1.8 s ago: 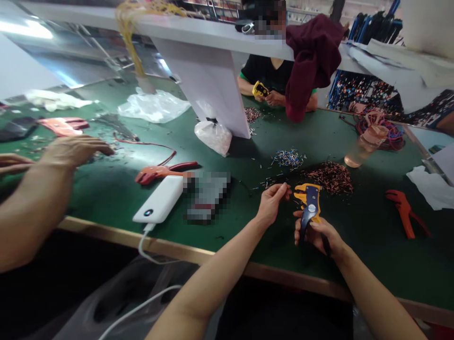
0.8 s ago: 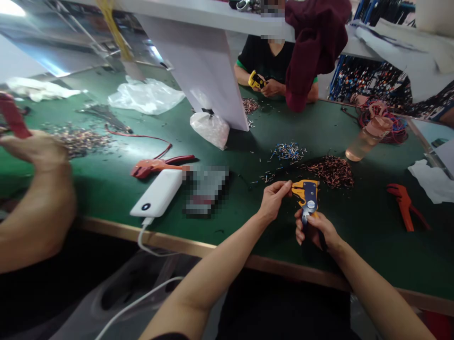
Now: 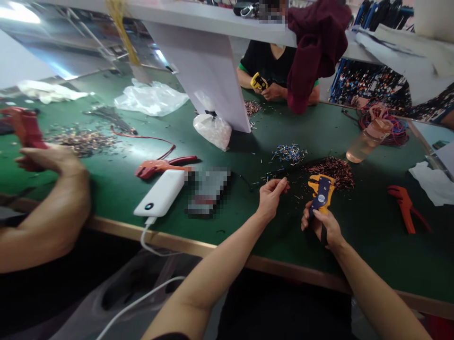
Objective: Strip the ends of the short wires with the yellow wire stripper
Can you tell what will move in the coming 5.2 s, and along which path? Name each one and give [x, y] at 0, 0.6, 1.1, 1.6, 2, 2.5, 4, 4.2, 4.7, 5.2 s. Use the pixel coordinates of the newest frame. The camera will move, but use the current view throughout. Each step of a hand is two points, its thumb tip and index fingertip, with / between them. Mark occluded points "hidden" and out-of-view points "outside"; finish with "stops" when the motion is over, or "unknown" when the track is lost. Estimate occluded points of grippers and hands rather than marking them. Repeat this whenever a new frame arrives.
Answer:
yellow and navy wire stripper: [322, 197] [312, 202] [307, 202] [312, 201] [316, 199] [315, 201] [375, 192] [366, 189] [360, 186] [358, 187]
short thin wire: [287, 180] [292, 185] [296, 189] [294, 189] [298, 192] [305, 197] [283, 176] [285, 166] hidden hidden
left hand: [289, 179]/[288, 186] [293, 183]/[291, 193] [296, 187]/[295, 198] [294, 186]/[294, 195] [301, 189]/[298, 199] [307, 196]/[304, 207] [285, 178]/[283, 176] [286, 164]/[284, 165] [276, 150]/[272, 145] [285, 168]/[292, 166]
right hand: [311, 212]/[306, 206] [299, 218]/[300, 206] [296, 220]/[297, 210] [301, 217]/[301, 206] [303, 215]/[303, 208] [302, 214]/[302, 213] [352, 190]/[357, 188] [346, 191]/[353, 187] [342, 190]/[347, 186] [340, 191]/[346, 187]

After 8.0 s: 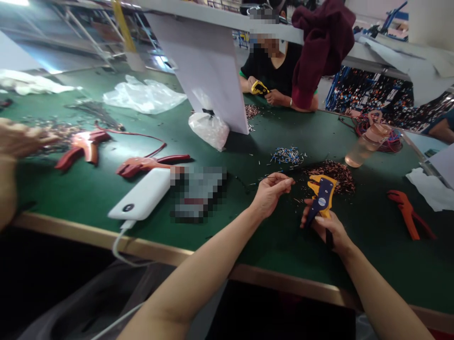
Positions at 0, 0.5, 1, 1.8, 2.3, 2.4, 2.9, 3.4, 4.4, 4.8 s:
yellow and navy wire stripper: [323, 199] [320, 201] [316, 205] [318, 205] [317, 207] [316, 208] [317, 212] [328, 201] [327, 199] [323, 197]
left hand: [294, 181]/[288, 182] [300, 187]/[295, 186] [303, 189]/[298, 189] [299, 187]/[294, 187] [297, 187]/[291, 187] [297, 188]/[290, 188] [297, 189]/[290, 189] [294, 182]/[289, 184] [295, 181]/[290, 183] [299, 184]/[295, 186]
right hand: [315, 218]/[306, 203] [308, 219]/[304, 206] [303, 223]/[302, 212] [309, 225]/[301, 210] [311, 230]/[299, 213] [311, 230]/[299, 215] [305, 233]/[303, 227] [318, 220]/[311, 212] [313, 215]/[313, 205] [306, 213]/[308, 205]

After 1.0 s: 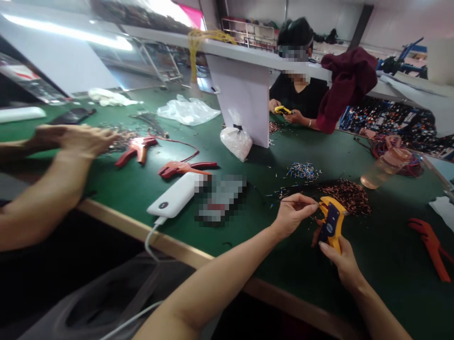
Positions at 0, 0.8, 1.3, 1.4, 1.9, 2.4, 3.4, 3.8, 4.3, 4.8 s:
yellow and navy wire stripper: [331, 225] [334, 225] [332, 227] [332, 228] [332, 232] [345, 222] [343, 219] [338, 217] [340, 218] [335, 220]
short thin wire: [318, 204] [316, 204] [314, 204] [314, 204] [313, 205] [312, 199] [311, 198] [315, 201] [319, 208] [323, 213]
left hand: [319, 207]/[314, 206] [316, 204]/[310, 204] [314, 205]/[307, 204] [314, 205]/[306, 204] [314, 206]/[306, 205] [312, 199]/[305, 200] [312, 198]/[306, 199] [317, 202]/[311, 202] [321, 208]/[317, 209] [325, 214]/[319, 216]
right hand: [318, 242]/[316, 230] [324, 245]/[315, 227] [326, 251]/[313, 230] [326, 251]/[314, 233] [320, 253]/[317, 246] [333, 241]/[326, 231] [328, 235]/[327, 224] [321, 232]/[322, 223] [323, 233]/[323, 226] [318, 232]/[318, 236]

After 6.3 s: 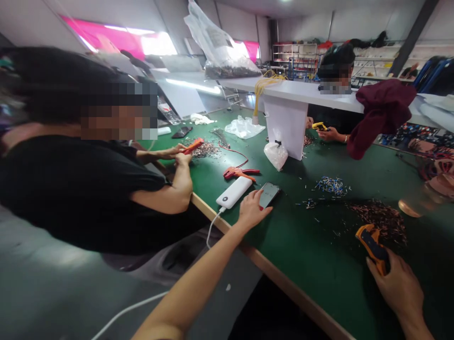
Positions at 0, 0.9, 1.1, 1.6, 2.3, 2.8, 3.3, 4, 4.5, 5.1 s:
yellow and navy wire stripper: [374, 248] [374, 247] [373, 248] [374, 249] [374, 248] [374, 248] [374, 248] [371, 247] [369, 246] [364, 248]
smartphone in red case: [265, 196] [274, 190] [296, 186] [310, 191] [306, 190] [306, 188] [306, 191] [277, 191] [275, 193] [270, 197]
left hand: [271, 207]/[264, 191] [278, 205]/[263, 176] [302, 204]/[278, 174] [316, 207]/[292, 182] [314, 207]/[290, 182] [313, 206]/[288, 181] [314, 206]/[290, 182] [278, 202]/[268, 176] [277, 198]/[272, 184] [337, 223]/[341, 215]
right hand: [371, 256]/[381, 247] [370, 255]/[381, 247] [370, 256]/[381, 247] [370, 257]/[382, 249] [370, 256]/[384, 250] [370, 257]/[383, 250] [370, 256]/[384, 248] [370, 256]/[379, 248] [370, 259]/[376, 246] [403, 227]/[424, 221]

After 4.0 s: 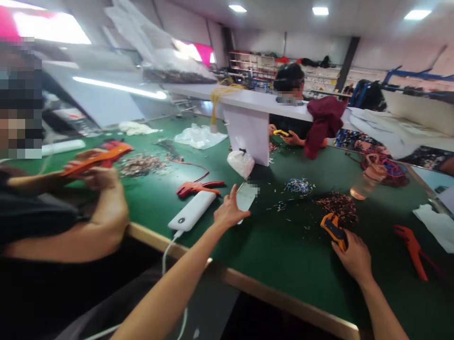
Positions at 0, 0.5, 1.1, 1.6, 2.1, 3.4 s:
smartphone in red case: [245, 199] [244, 202] [238, 208] stops
pink translucent water bottle: [367, 182] [367, 182] [367, 182] [368, 190] [371, 201] [323, 263]
left hand: [247, 211]/[233, 186] [246, 207]/[239, 194] [305, 218]/[308, 210] [310, 225]/[318, 219] [325, 244]/[317, 210] [323, 300]/[315, 242]
right hand: [335, 240]/[341, 231] [335, 242]/[338, 230] [354, 209]/[366, 201] unknown

